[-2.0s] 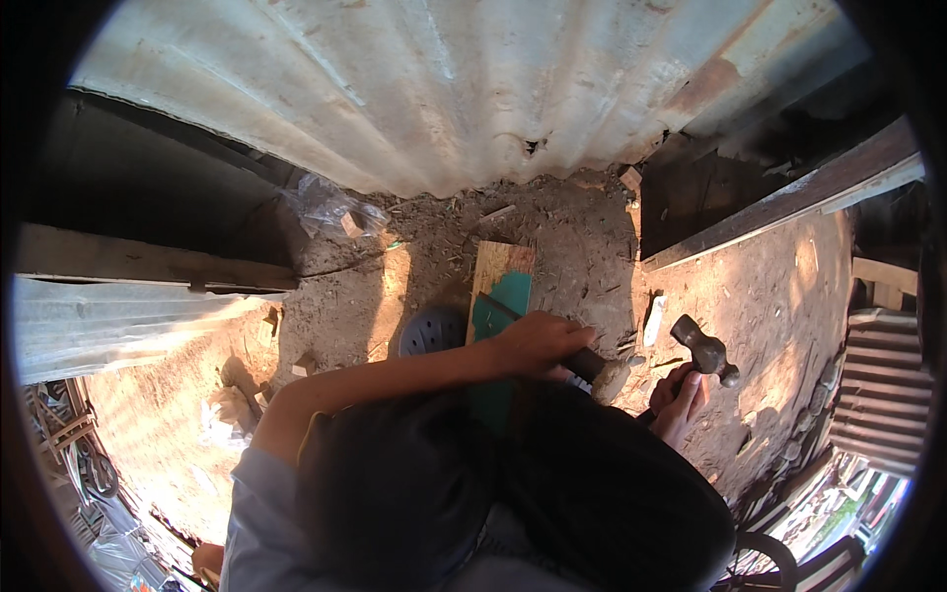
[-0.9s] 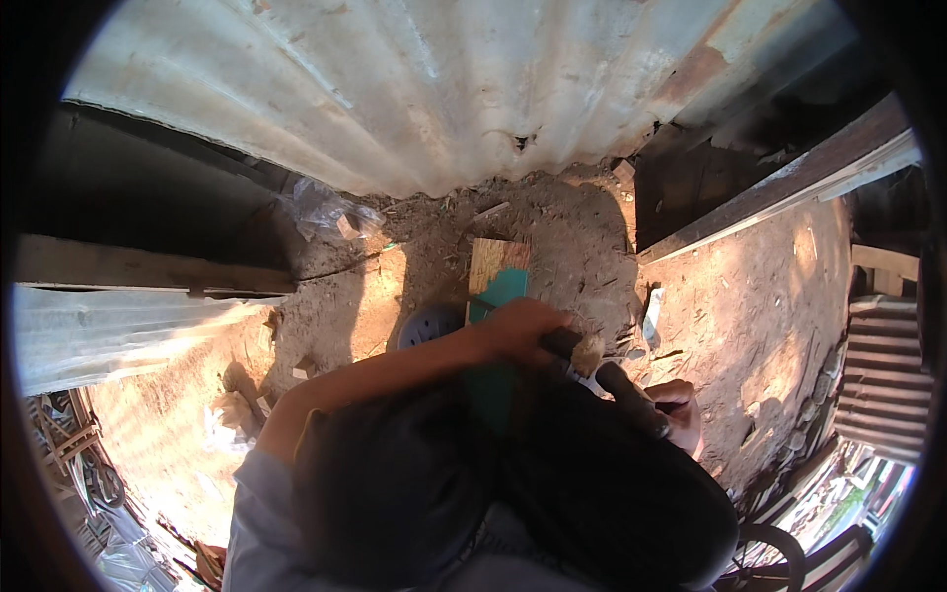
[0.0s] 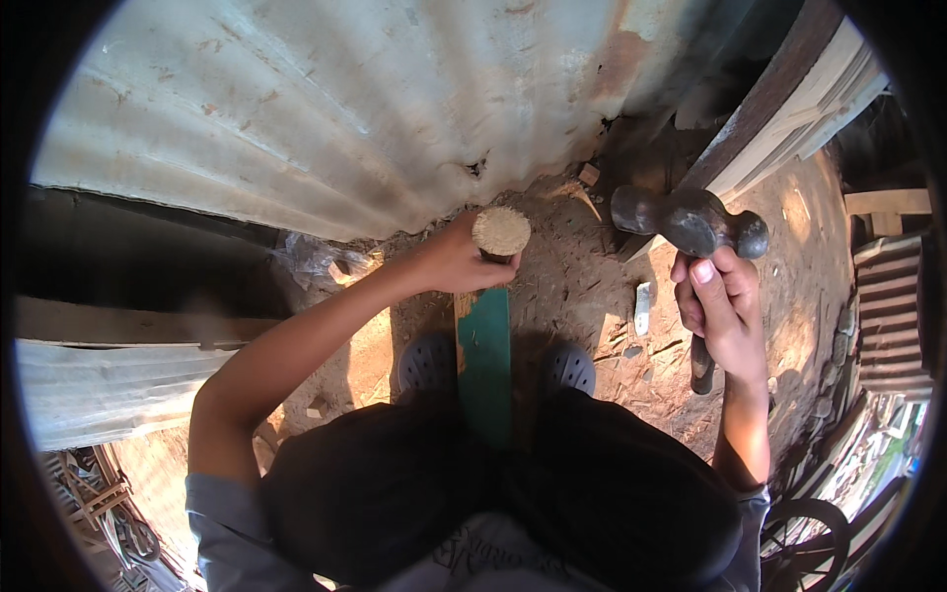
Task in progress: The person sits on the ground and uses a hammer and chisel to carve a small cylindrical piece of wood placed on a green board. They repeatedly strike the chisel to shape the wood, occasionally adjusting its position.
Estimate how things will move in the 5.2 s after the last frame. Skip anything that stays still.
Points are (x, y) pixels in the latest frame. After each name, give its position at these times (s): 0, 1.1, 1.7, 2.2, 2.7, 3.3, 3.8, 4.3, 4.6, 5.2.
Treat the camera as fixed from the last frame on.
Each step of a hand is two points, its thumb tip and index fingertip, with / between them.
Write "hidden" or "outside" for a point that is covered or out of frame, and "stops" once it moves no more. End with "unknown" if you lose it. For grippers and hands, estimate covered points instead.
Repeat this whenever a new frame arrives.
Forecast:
ball-peen hammer: (695, 249) (594, 296) (568, 299) (576, 295) (668, 293) (579, 312) (577, 320) (581, 325) (618, 309) (633, 298)
wooden-handled chisel: (497, 244) (483, 263) (500, 277) (509, 281) (510, 279) (501, 278) (505, 292) (500, 280) (486, 271) (516, 289)
left hand: (511, 270)/(512, 259) (513, 287)/(504, 256) (525, 298)/(517, 259) (537, 304)/(527, 253) (524, 310)/(516, 260) (524, 313)/(523, 274) (522, 316)/(530, 272) (519, 304)/(525, 277) (513, 296)/(505, 274) (536, 315)/(536, 278)
right hand: (691, 260)/(673, 280) (596, 306)/(585, 276) (579, 299)/(582, 276) (578, 291)/(580, 263) (615, 289)/(611, 258) (580, 309)/(577, 281) (573, 314)/(582, 291) (574, 312)/(571, 285) (598, 297)/(594, 275) (614, 292)/(609, 279)

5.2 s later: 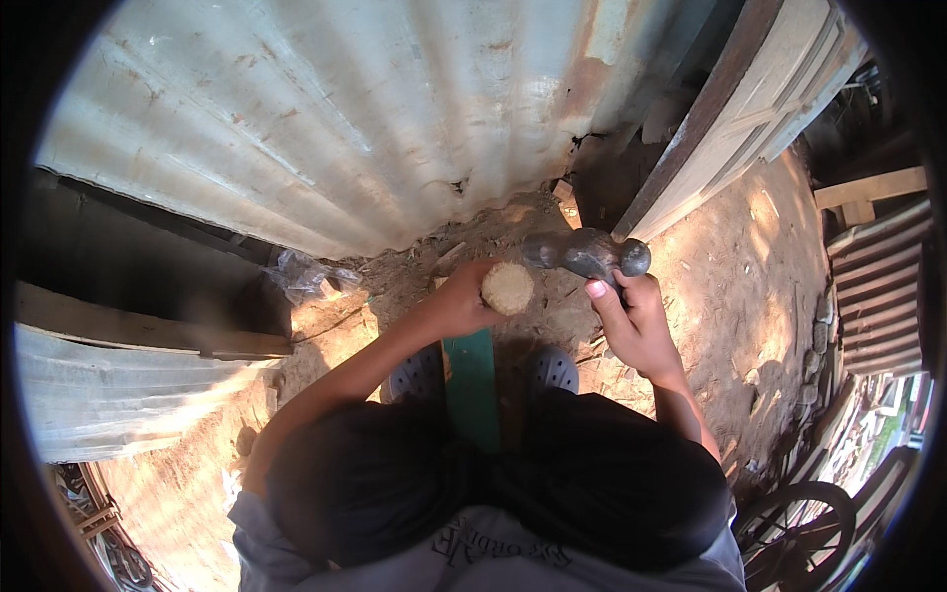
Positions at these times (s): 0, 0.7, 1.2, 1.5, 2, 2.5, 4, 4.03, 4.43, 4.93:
ball-peen hammer: (599, 266) (592, 210) (599, 311) (599, 315) (581, 313) stops
wooden-handled chisel: (500, 292) (515, 304) (567, 210) (573, 197) (546, 281) (522, 302) (503, 277) stops
gray piece of sandpaper: hidden hidden (617, 311) (617, 311) (620, 302) (570, 284) (457, 360) (456, 380) (455, 354) (446, 367)
left hand: (520, 314)/(518, 282) (522, 388)/(536, 365) (520, 321)/(527, 295) (528, 315)/(534, 295) (530, 394)/(538, 391) (490, 411)/(508, 393) (359, 324)/(367, 315) (360, 319)/(368, 310) (358, 307)/(362, 302) (356, 303)/(362, 294)
right hand: (588, 281)/(583, 272) (602, 278)/(604, 298) (571, 348)/(578, 357) (578, 350)/(586, 357) (613, 308)/(624, 309) (575, 292)/(579, 292) (485, 349)/(461, 344) (485, 364)/(460, 361) (488, 355)/(458, 344) (470, 351)/(445, 336)

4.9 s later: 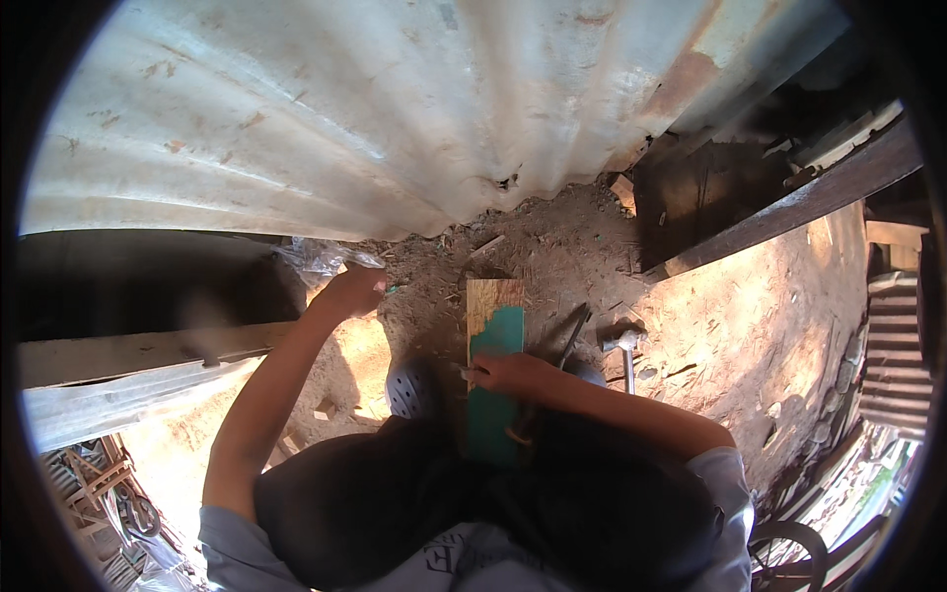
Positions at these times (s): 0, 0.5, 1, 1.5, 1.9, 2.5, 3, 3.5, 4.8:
gray piece of sandpaper: (471, 376) (476, 344) (496, 301) (477, 327) (479, 319) (504, 302) (491, 308) (473, 324) (535, 274)
left hand: (377, 296)/(383, 284) (375, 294)/(382, 285) (428, 299)/(424, 290) (462, 322)/(449, 318) (463, 320)/(458, 323) (484, 317)/(475, 326) (447, 274)/(436, 294) (430, 282)/(415, 298) (412, 298)/(390, 300)
right hand: (498, 359)/(473, 341) (490, 356)/(468, 339) (504, 302)/(511, 290) (490, 328)/(489, 314) (485, 358)/(482, 321) (493, 333)/(497, 298) (485, 345)/(470, 331) (481, 355)/(468, 341) (522, 308)/(511, 287)

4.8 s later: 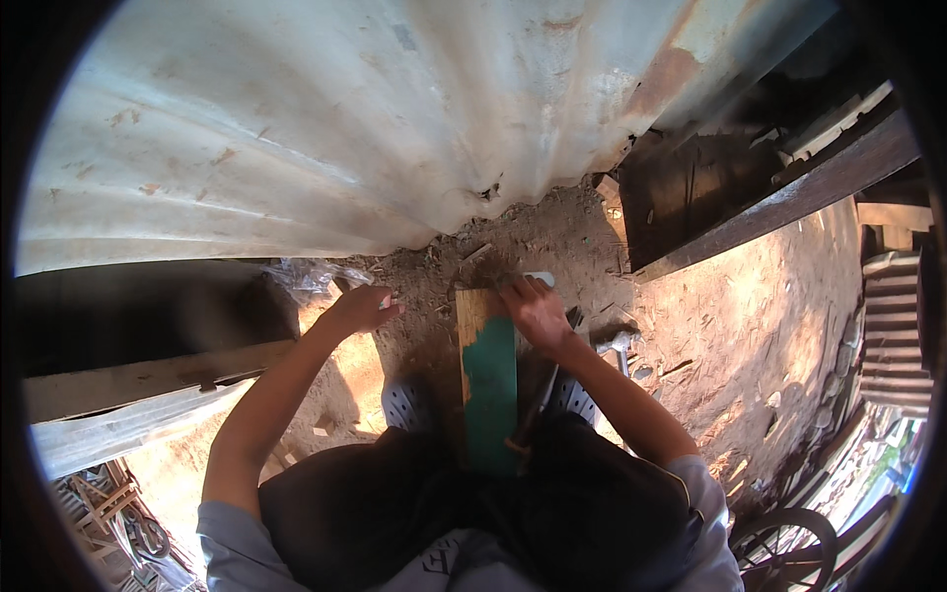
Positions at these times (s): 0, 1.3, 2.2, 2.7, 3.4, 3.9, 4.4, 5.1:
gray piece of sandpaper: (527, 281) (501, 303) (495, 272) (475, 322) (498, 292) (529, 256) (526, 251) (448, 365)
right hand: (515, 315)/(503, 295) (515, 314)/(502, 300) (496, 305)/(489, 292) (479, 341)/(470, 329) (511, 312)/(506, 303) (527, 287)/(520, 275) (523, 283)/(512, 269) (469, 361)/(463, 355)

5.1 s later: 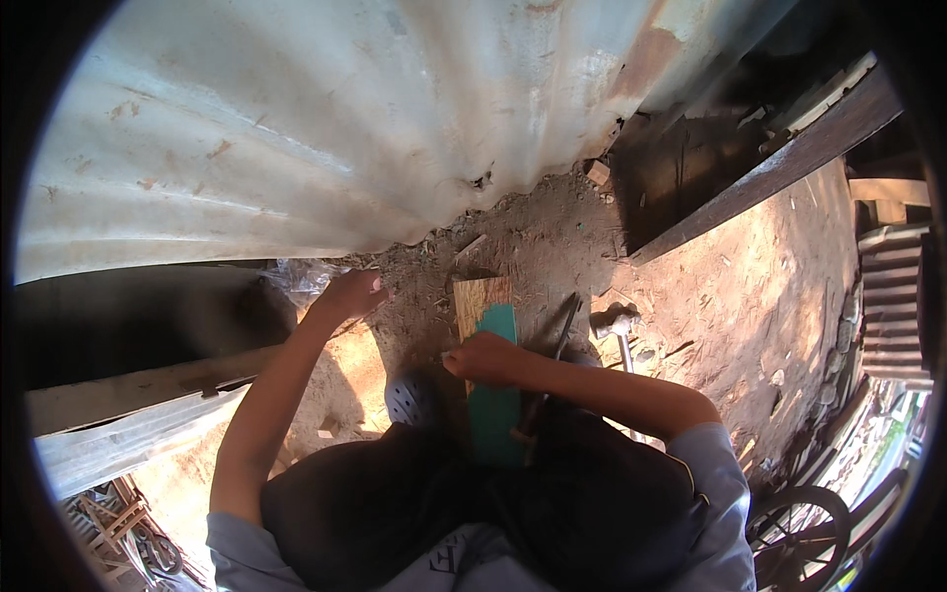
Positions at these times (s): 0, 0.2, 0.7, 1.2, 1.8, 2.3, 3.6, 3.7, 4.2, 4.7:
gray piece of sandpaper: (450, 358) (502, 237) (470, 336) (477, 403) (474, 403) (467, 348) (466, 325) (466, 330) (490, 351) (493, 279)
left hand: (391, 295)/(374, 294) (394, 290)/(377, 290) (393, 294)/(375, 292) (396, 289)/(378, 289) (394, 288)/(376, 288) (390, 289)/(372, 290) (464, 330)/(452, 323) (462, 331)/(448, 322) (487, 356)/(476, 343) (511, 408)/(556, 381)
right hand: (470, 354)/(463, 348) (504, 272)/(498, 263) (476, 347)/(468, 339) (478, 421)/(474, 419) (477, 405)/(472, 401) (468, 360)/(465, 349) (493, 320)/(496, 320) (491, 330)/(494, 328) (493, 346)/(496, 350) (501, 310)/(492, 278)

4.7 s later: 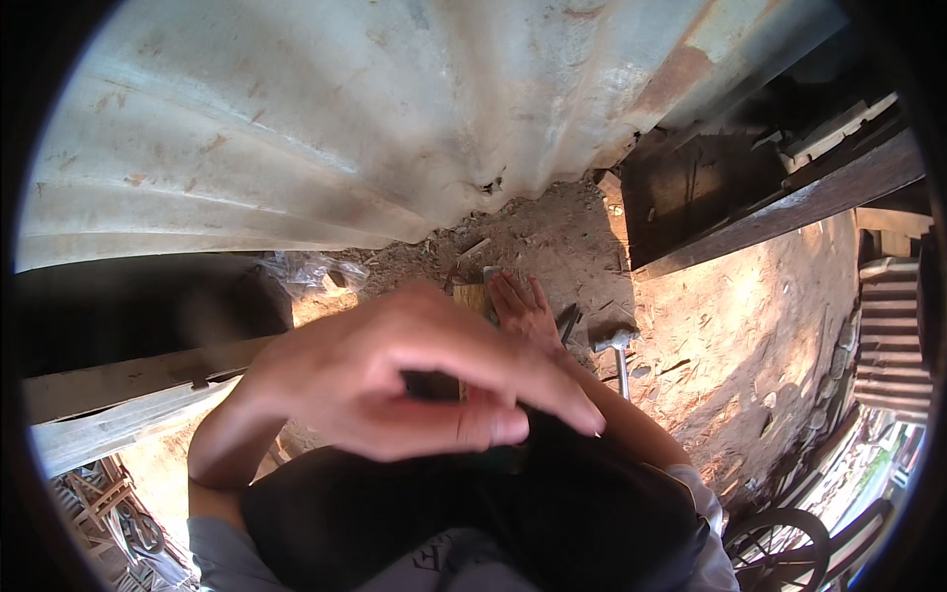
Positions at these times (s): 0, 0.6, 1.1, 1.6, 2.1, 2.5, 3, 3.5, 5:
gray piece of sandpaper: (496, 284) (505, 282) (510, 276) (504, 279) (510, 280) (505, 283) (520, 280) (514, 295) (577, 293)
left hand: (513, 435)/(559, 412) outside outside outside (473, 391)/(452, 388) (392, 323)/(366, 327) (388, 318)/(363, 324) (416, 306)/(408, 297) (447, 396)/(457, 382)
right hand: (500, 316)/(494, 283) (511, 311)/(498, 281) (521, 307)/(502, 279) (513, 309)/(497, 279) (516, 309)/(503, 276) (511, 313)/(499, 279) (521, 305)/(511, 276) (517, 314)/(512, 297) (616, 354)/(626, 348)

